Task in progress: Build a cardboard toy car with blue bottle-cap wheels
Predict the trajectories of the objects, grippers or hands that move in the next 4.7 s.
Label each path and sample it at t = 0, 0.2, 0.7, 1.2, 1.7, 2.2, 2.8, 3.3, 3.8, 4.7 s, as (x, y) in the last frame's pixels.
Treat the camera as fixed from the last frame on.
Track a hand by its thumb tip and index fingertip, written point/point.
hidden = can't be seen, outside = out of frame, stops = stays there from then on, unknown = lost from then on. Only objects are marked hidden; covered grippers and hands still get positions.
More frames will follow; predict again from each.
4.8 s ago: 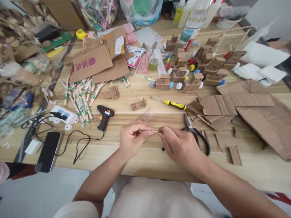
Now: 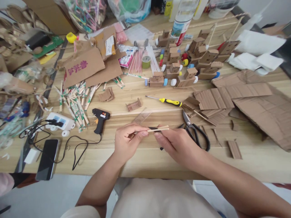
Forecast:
yellow and black utility knife: (165, 139) (168, 147) (166, 140) (167, 138) (169, 137) (167, 139) (167, 139) (167, 140) (168, 143) (172, 152)
flat wooden stick: (151, 130) (152, 132) (152, 131) (155, 127) (158, 125) (161, 127) (161, 129) (160, 127) stops
left hand: (153, 129)/(152, 132) (153, 132)/(152, 133) (154, 130)/(152, 132) (152, 127)/(151, 125) (150, 127)/(151, 130) (153, 129)/(153, 131) (153, 128)/(152, 132) (153, 130)/(152, 133) (153, 131)/(152, 134) (155, 132)/(152, 137)
right hand: (154, 131)/(161, 146) (151, 133)/(167, 153) (157, 131)/(154, 140) (157, 128)/(165, 143) (158, 126)/(169, 141) (155, 129)/(167, 146) (158, 129)/(156, 139) (156, 130)/(161, 145) (153, 132)/(165, 147) (150, 132)/(165, 150)

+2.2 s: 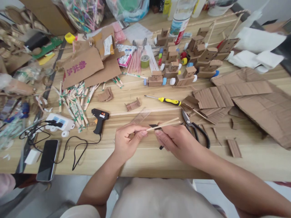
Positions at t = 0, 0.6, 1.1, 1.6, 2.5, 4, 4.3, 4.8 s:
yellow and black utility knife: (166, 138) (166, 138) (165, 139) (166, 143) (170, 151) (165, 141) (168, 148) (164, 141)
flat wooden stick: (159, 127) (160, 128) (159, 127) (160, 126) (159, 126) (159, 123) (159, 122) (159, 120)
right hand: (154, 128)/(166, 145) (157, 128)/(155, 139) (155, 129)/(160, 144) (152, 131)/(164, 147) (148, 131)/(164, 149) (154, 132)/(154, 141) (152, 133)/(157, 144) (151, 129)/(162, 139)

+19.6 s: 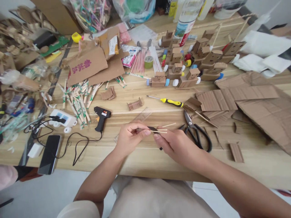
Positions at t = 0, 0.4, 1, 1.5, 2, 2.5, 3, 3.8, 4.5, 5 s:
flat wooden stick: (153, 131) (154, 134) (157, 131) (156, 132) (157, 134) (161, 129) (162, 131) (164, 132) (166, 132) (167, 132)
right hand: (155, 132)/(159, 146) (153, 135)/(157, 148) (158, 133)/(158, 144) (160, 132)/(157, 142) (155, 133)/(158, 148) (159, 130)/(166, 147) (161, 132)/(162, 145) (160, 131)/(160, 144) (157, 132)/(163, 148) (159, 133)/(160, 147)

